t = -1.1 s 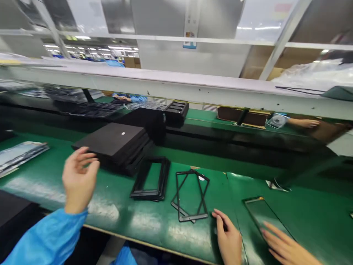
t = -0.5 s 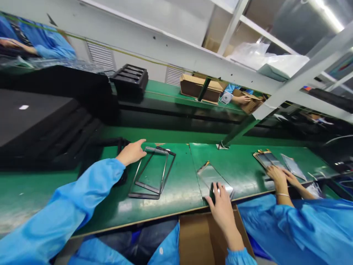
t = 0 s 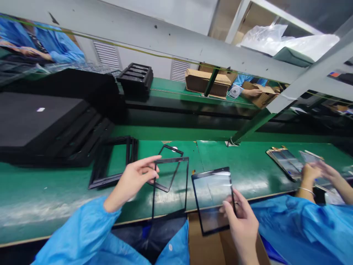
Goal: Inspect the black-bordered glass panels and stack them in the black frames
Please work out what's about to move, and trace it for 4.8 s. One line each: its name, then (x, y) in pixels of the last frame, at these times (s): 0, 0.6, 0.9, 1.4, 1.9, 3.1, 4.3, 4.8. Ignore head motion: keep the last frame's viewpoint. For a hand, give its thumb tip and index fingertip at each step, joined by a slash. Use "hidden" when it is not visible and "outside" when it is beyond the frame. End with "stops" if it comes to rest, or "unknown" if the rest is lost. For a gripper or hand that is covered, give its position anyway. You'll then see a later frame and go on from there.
black rectangular frame: (170, 188) (177, 196) (178, 196) (180, 199) (181, 200) (182, 213) (177, 201) (177, 208)
black-bordered glass panel: (214, 201) (186, 205) (185, 206) (182, 202) (182, 201) (184, 212) (178, 199) (178, 207)
left hand: (159, 172)/(161, 157) (167, 184)/(169, 169) (167, 181)/(168, 168) (167, 183)/(168, 171) (167, 182)/(167, 168) (164, 191)/(167, 182) (160, 185)/(155, 168) (174, 193)/(181, 190)
right hand: (226, 200)/(230, 189) (196, 200)/(201, 187) (195, 202)/(201, 188) (193, 200)/(200, 185) (192, 200)/(199, 185) (200, 186)/(198, 185) (204, 191)/(202, 187) (200, 194)/(197, 190)

